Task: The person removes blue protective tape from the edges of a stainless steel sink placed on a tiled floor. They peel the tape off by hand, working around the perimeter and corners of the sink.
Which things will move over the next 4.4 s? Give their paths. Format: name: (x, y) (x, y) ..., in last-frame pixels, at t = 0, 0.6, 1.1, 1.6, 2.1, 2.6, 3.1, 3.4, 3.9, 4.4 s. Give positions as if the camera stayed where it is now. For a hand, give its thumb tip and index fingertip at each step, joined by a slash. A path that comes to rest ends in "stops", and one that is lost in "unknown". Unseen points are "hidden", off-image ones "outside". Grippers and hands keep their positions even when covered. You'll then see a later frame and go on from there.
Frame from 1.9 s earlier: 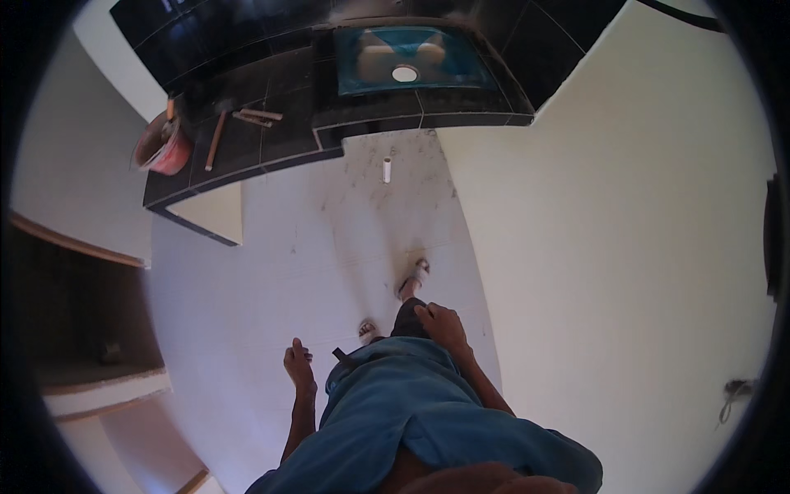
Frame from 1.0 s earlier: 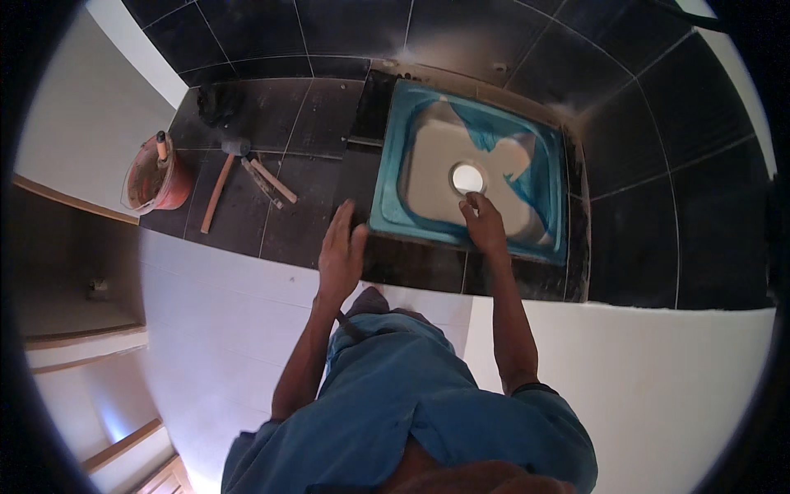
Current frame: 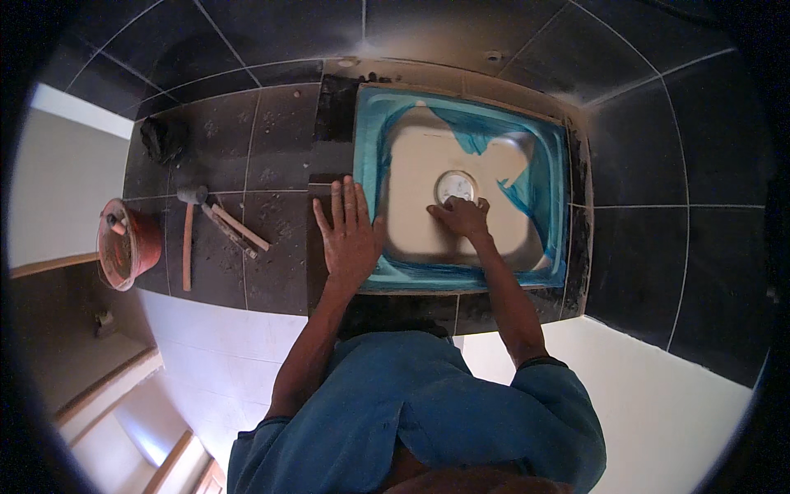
stainless steel sink: (460, 190) (466, 196) (470, 202) (494, 209) (495, 206) (484, 201) stops
blue protective film: (536, 193) (541, 206) (540, 217) (537, 202) (540, 204) (538, 204) (540, 211) stops
left hand: (380, 219)/(357, 187) (375, 214)/(356, 181) (417, 213)/(403, 180) (542, 254)/(560, 256) (563, 247)/(546, 243) (554, 257)/(541, 249) (518, 287)/(505, 252) (484, 295)/(469, 266) (478, 290)/(472, 265) (480, 292)/(476, 268)
right hand: (431, 210)/(448, 211) (560, 244)/(560, 241) (554, 276)/(557, 273) (550, 273)/(558, 271) (546, 274)/(549, 271) (552, 275)/(558, 269) (556, 262)/(556, 259) (560, 261)/(561, 259) (559, 242)/(561, 240) (556, 242)/(556, 240)

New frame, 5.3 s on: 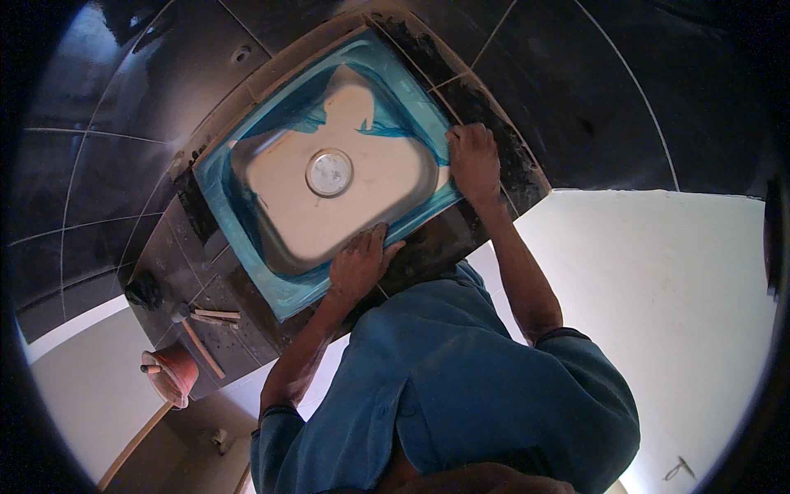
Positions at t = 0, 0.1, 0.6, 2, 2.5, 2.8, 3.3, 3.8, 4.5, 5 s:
blue protective film: (413, 122) (412, 122) (413, 122) (407, 119) (399, 118) (402, 115) (397, 114) (400, 117) stops
left hand: (399, 247)/(380, 228) (399, 247)/(380, 228) (402, 247)/(381, 226) (404, 247)/(383, 228) (404, 247)/(383, 229) (406, 248)/(386, 226) (407, 248)/(389, 224) (406, 248)/(387, 228) (392, 56)/(416, 41) (399, 65)/(405, 61)
right hand: (452, 137)/(455, 130) (455, 123)/(459, 121) (450, 124)/(453, 121) (428, 92)/(435, 94) (422, 111)/(424, 102) (421, 90)/(429, 87) (417, 97)/(420, 91) (419, 85)/(427, 89) (418, 79)/(430, 70) (406, 89)/(425, 84)

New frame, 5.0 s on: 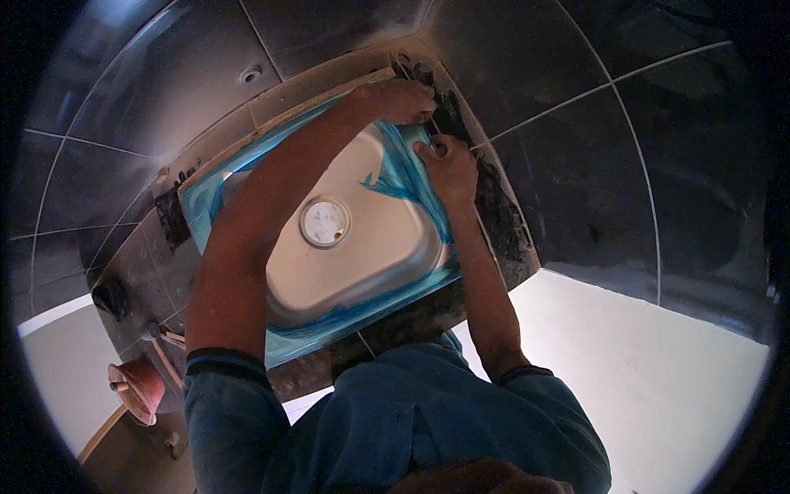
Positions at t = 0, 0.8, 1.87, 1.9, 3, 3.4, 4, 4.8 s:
blue protective film: (406, 175) (404, 173) (406, 173) (406, 173) (398, 172) (398, 171) (395, 173) (426, 186)
left hand: (415, 116)/(421, 112) (403, 130)/(414, 113) (401, 125)/(409, 108) (401, 124)/(408, 108) (395, 80)/(387, 71) (395, 73)/(390, 65) (393, 86)/(404, 72) (426, 143)/(448, 124)
right hand: (419, 148)/(438, 143) (424, 133)/(431, 129) (427, 139)/(434, 130) (429, 139)/(436, 130) (408, 97)/(415, 99) (401, 102)/(411, 102) (397, 97)/(402, 95) (486, 219)/(489, 209)

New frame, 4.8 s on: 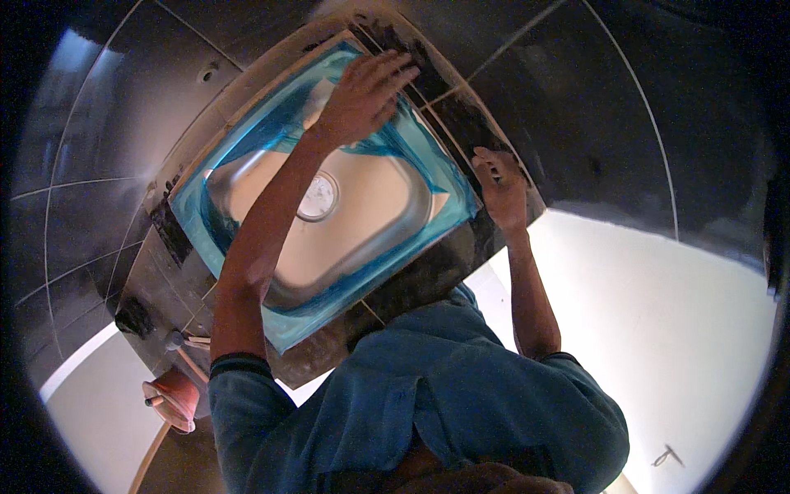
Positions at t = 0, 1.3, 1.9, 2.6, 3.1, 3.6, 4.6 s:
stainless steel sink: (321, 195) (321, 197) (323, 208) (324, 214) (321, 212) (306, 230) (282, 264)
blue protective film: (405, 138) (390, 123) (406, 145) (401, 143) (397, 137) (390, 124) (329, 220)
left hand: (396, 95)/(415, 71) (421, 157)/(437, 140) (417, 218)/(413, 197) (453, 220)/(450, 204) (451, 196)/(442, 189) (254, 282)/(252, 268) (291, 339)/(282, 336)
right hand: (477, 162)/(479, 151) (450, 159)/(451, 152) (475, 201)/(469, 184) (470, 193)/(466, 187) (462, 191)/(462, 180) (466, 174)/(469, 166) (305, 327)/(293, 303)

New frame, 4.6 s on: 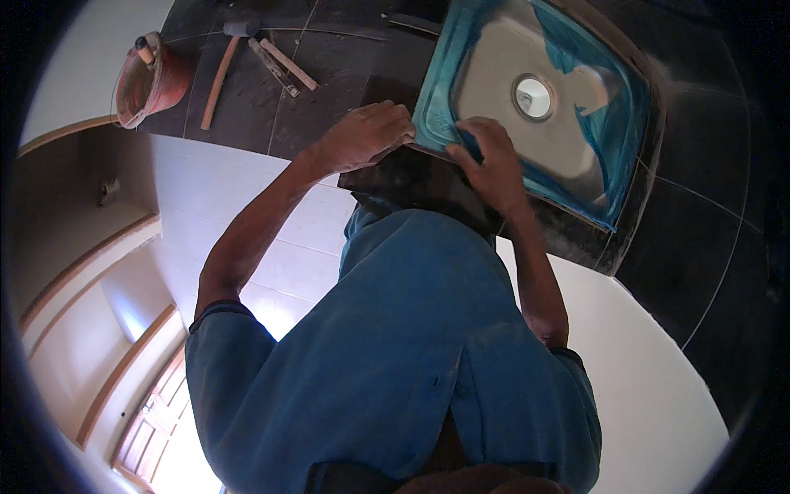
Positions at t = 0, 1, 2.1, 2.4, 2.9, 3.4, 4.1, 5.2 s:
left hand: (404, 143)/(415, 131) (424, 141)/(422, 127) (466, 159)/(464, 146) (473, 158)/(471, 141) (486, 162)/(483, 152) (488, 158)/(481, 148) (485, 156)/(477, 146) (498, 168)/(496, 157)
right hand: (449, 150)/(462, 125) (448, 153)/(454, 145) (489, 177)/(493, 166) (496, 161)/(499, 155) (508, 175)/(513, 164) (522, 181)/(528, 173) (557, 167)/(554, 165) (537, 190)/(543, 182)

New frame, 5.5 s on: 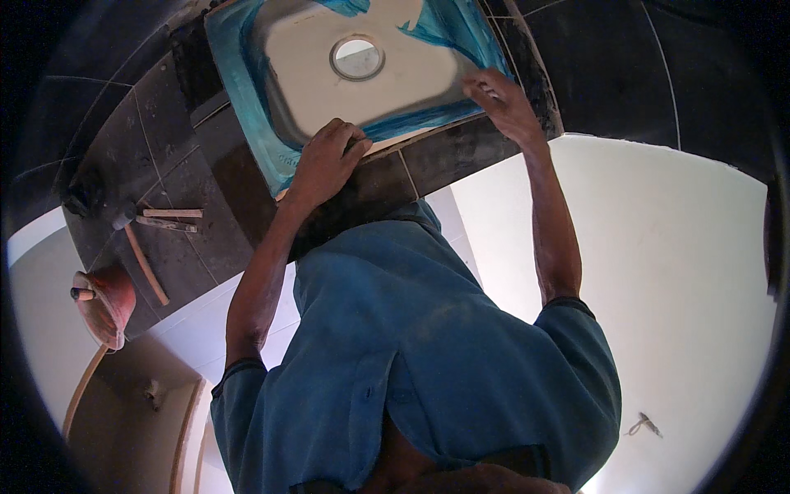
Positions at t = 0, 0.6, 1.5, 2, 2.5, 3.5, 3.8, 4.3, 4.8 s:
stainless steel sink: (358, 65) (358, 64) (359, 64) (366, 76) (329, 54) (343, 43) stops
blue protective film: (453, 28) (453, 26) (455, 27) (457, 23) outside outside outside outside outside
left hand: (367, 145)/(358, 139) (363, 137)/(354, 138) (406, 128)/(398, 126) (408, 128)/(403, 126) (232, 105)/(226, 99) (214, 20)/(216, 20) (210, 20)/(213, 18) (221, 14)/(209, 6) (219, 8)/(219, 4)
right hand: (463, 95)/(461, 85) (460, 110)/(463, 101) (456, 116)/(458, 103) (466, 94)/(466, 92) (241, 1)/outside (231, 9)/(239, 7) (223, 7)/(224, 5) (238, 3)/outside outside

